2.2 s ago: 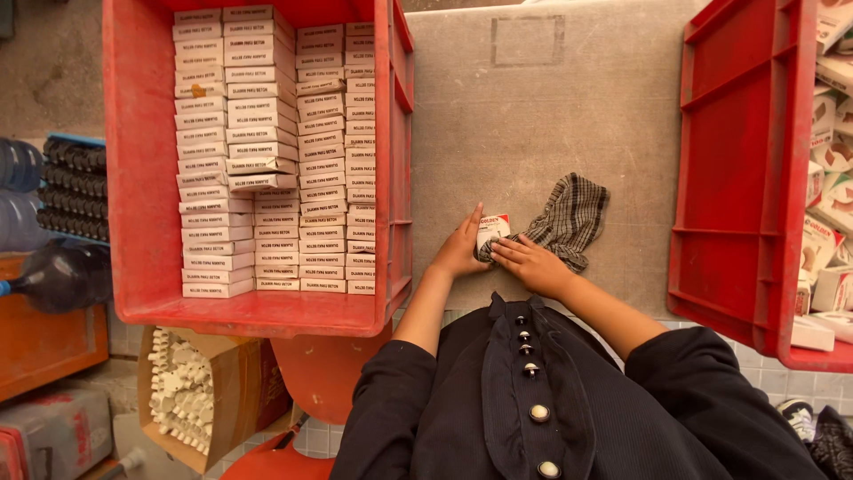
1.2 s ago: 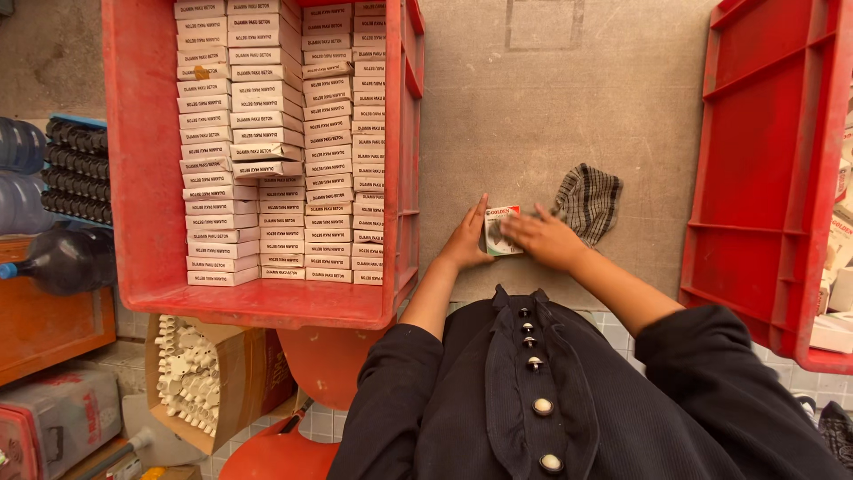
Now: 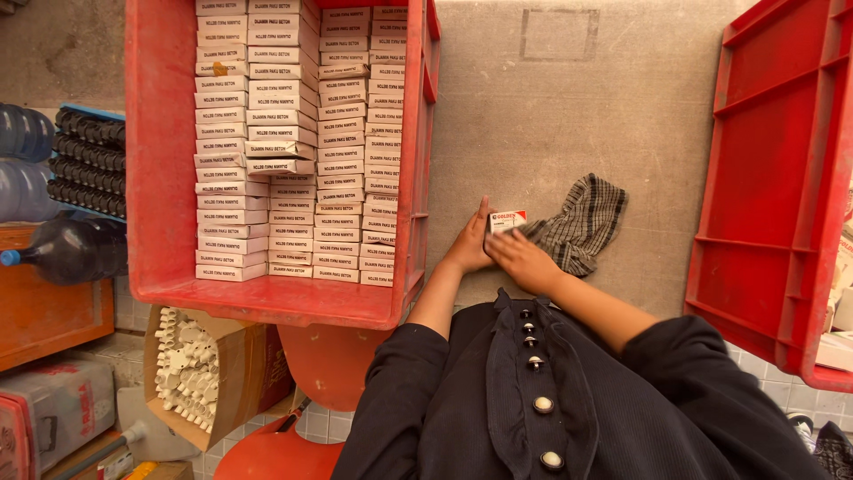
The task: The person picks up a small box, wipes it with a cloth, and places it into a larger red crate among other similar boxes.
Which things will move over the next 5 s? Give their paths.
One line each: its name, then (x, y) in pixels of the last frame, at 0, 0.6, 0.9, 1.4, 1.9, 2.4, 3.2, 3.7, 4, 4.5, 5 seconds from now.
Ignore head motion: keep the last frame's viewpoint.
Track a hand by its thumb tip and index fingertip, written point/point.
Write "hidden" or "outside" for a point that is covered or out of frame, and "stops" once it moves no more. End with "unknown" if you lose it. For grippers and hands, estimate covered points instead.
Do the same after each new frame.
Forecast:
dark checkered cloth: (582, 223) (584, 221) (587, 220) (605, 222) (591, 225) (595, 223) (608, 227) stops
small white printed box: (507, 229) (511, 229) (507, 238) (537, 232) (519, 227) (525, 226) (550, 229) (549, 229) (541, 234) stops
left hand: (500, 259)/(485, 196) (501, 261)/(487, 194) (498, 264)/(488, 195) (534, 265)/(533, 189) (519, 268)/(505, 189) (527, 265)/(513, 190) (538, 265)/(541, 201) (537, 264)/(540, 200) (535, 262)/(537, 195) (534, 262)/(533, 194) (535, 259)/(529, 191)
right hand: (511, 259)/(484, 246) (522, 262)/(493, 251) (519, 240)/(503, 217) (582, 249)/(558, 222) (541, 261)/(510, 247) (553, 257)/(517, 245) (574, 270)/(548, 242) (563, 296)/(545, 245) (536, 257)/(541, 215) (532, 253)/(529, 219) (530, 252)/(527, 218)

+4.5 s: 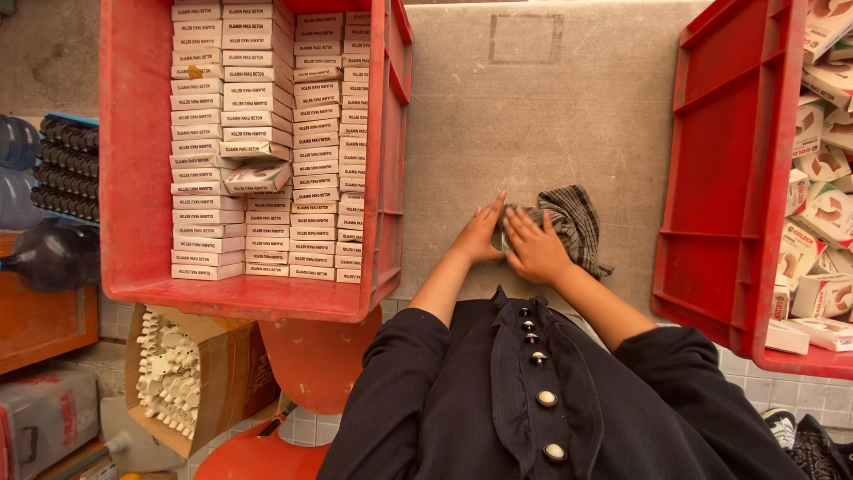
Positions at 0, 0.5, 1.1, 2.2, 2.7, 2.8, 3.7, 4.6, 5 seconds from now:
dark checkered cloth: (570, 227) (570, 226) (572, 227) (575, 217) (573, 221) (571, 226) (590, 219) (557, 220) (557, 220)
small white printed box: (508, 233) (506, 231) (520, 226) (517, 226) (530, 224) (533, 225) (524, 229) (361, 184) (234, 212)
left hand: (505, 259)/(502, 193) (506, 257)/(498, 190) (505, 258)/(500, 190) (511, 257)/(506, 181) (518, 257)/(529, 195) (518, 257)/(531, 196) (510, 256)/(518, 203) (375, 232)/(299, 180) (233, 192)/(223, 212)
right hand: (503, 251)/(500, 218) (501, 250)/(498, 217) (527, 264)/(501, 245) (544, 233)/(509, 216) (579, 251)/(552, 235) (595, 236)/(574, 214) (571, 231)/(558, 213) (421, 222)/(424, 165) (245, 203)/(249, 211)

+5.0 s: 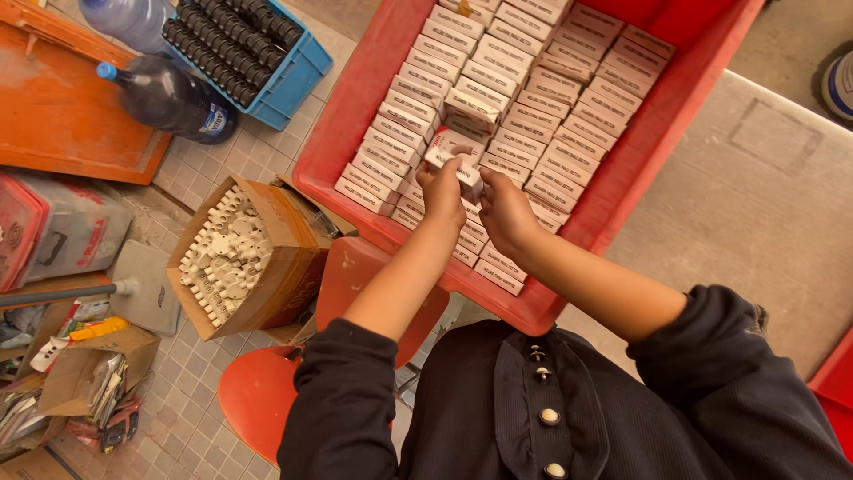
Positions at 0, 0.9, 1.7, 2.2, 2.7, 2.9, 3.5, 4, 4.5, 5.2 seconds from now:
small white printed box: (453, 169) (448, 192) (451, 161) (460, 145) (455, 144) (457, 143) (458, 144) (453, 139) stops
small white printed box: (456, 144) (454, 156) (463, 139) (466, 129) stops
left hand: (466, 151)/(427, 159) (445, 174)/(439, 187) (461, 151)/(440, 163) (443, 130)/(441, 145) (452, 129)/(443, 144) (451, 128)/(440, 147) (443, 129)/(438, 149) (523, 140)/(494, 149) outside/(832, 270) outside
right hand: (481, 169)/(475, 177) (458, 182)/(470, 144) (492, 137)/(493, 148) (483, 140)/(488, 150) (476, 127)/(488, 145) (478, 122)/(494, 148) (496, 119)/(501, 146) (543, 141)/(529, 148) (848, 303)/(826, 274) outside

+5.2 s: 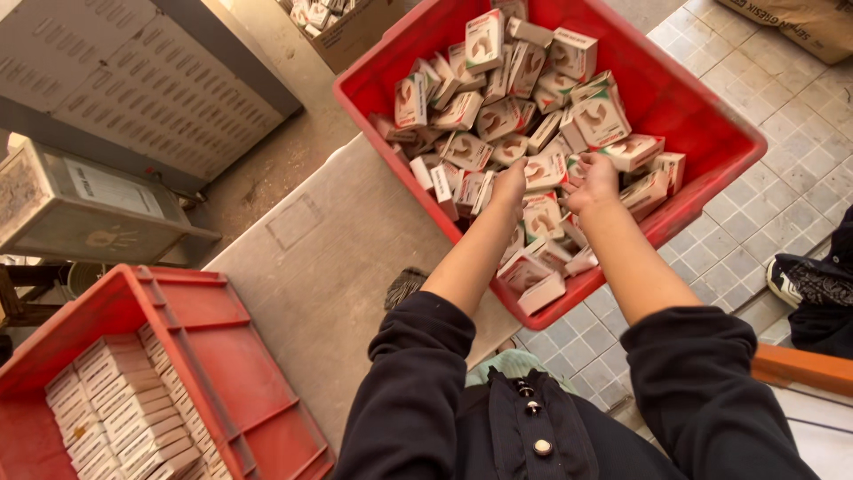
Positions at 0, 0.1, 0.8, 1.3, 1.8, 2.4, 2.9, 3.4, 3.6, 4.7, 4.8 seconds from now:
dark checkered cloth: (405, 287) (405, 287) (405, 287) (405, 287) (405, 287) (410, 330) (409, 329) (407, 330) (400, 326) (404, 344) (408, 332)
small white printed box: (544, 171) (548, 169) (554, 136) (360, 257) (361, 367) stops
left hand: (529, 158)/(516, 172) (534, 145)/(523, 159) (539, 99)/(533, 112) (373, 287)/(331, 263) (370, 400)/(329, 373) (382, 388)/(352, 343) (378, 388)/(339, 342) stops
right hand: (582, 153)/(580, 161) (569, 141)/(576, 153) (565, 122)/(565, 135) (384, 262)/(376, 221) (373, 326)/(363, 311) (386, 399)/(359, 372) (398, 401)/(374, 381) (384, 396)/(365, 379) (377, 382)/(356, 367) (376, 357)/(353, 356) (371, 377)/(357, 356)

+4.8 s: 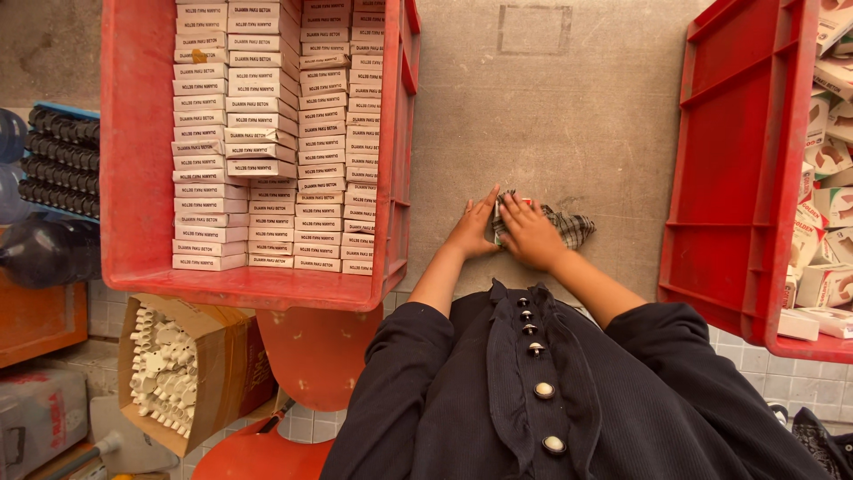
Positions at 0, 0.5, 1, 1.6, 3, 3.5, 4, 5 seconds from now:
dark checkered cloth: (553, 227) (550, 247) (548, 244) (545, 223) (599, 225) (573, 213) (584, 215) (608, 228)
right hand: (496, 237)/(495, 208) (531, 226)/(526, 211) (524, 248)/(501, 234) (548, 225)/(589, 191) (559, 220)/(553, 214) (518, 237)/(516, 206) (563, 240)/(570, 233) (513, 237)/(504, 213)

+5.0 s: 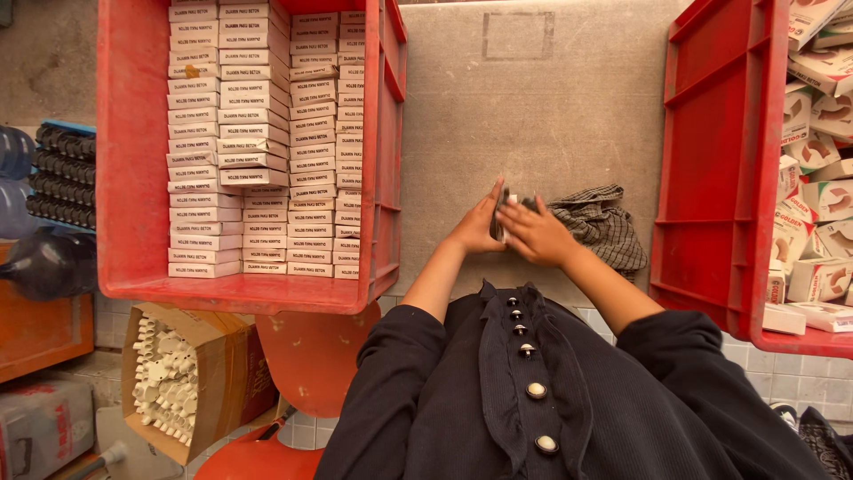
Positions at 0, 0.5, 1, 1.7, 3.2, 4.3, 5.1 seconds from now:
dark checkered cloth: (596, 225) (594, 226) (590, 227) (586, 225) (577, 222) stops
left hand: (504, 250)/(499, 179) (505, 249)/(494, 175) (512, 253)/(505, 176) (491, 255)/(492, 189) (502, 250)/(485, 191) (499, 247)/(483, 182) (498, 248)/(479, 184)
right hand: (503, 237)/(493, 214) (504, 230)/(494, 200) (547, 236)/(535, 231) (526, 216)/(509, 198) (498, 241)/(484, 217) (525, 250)/(496, 236) (511, 241)/(487, 213)

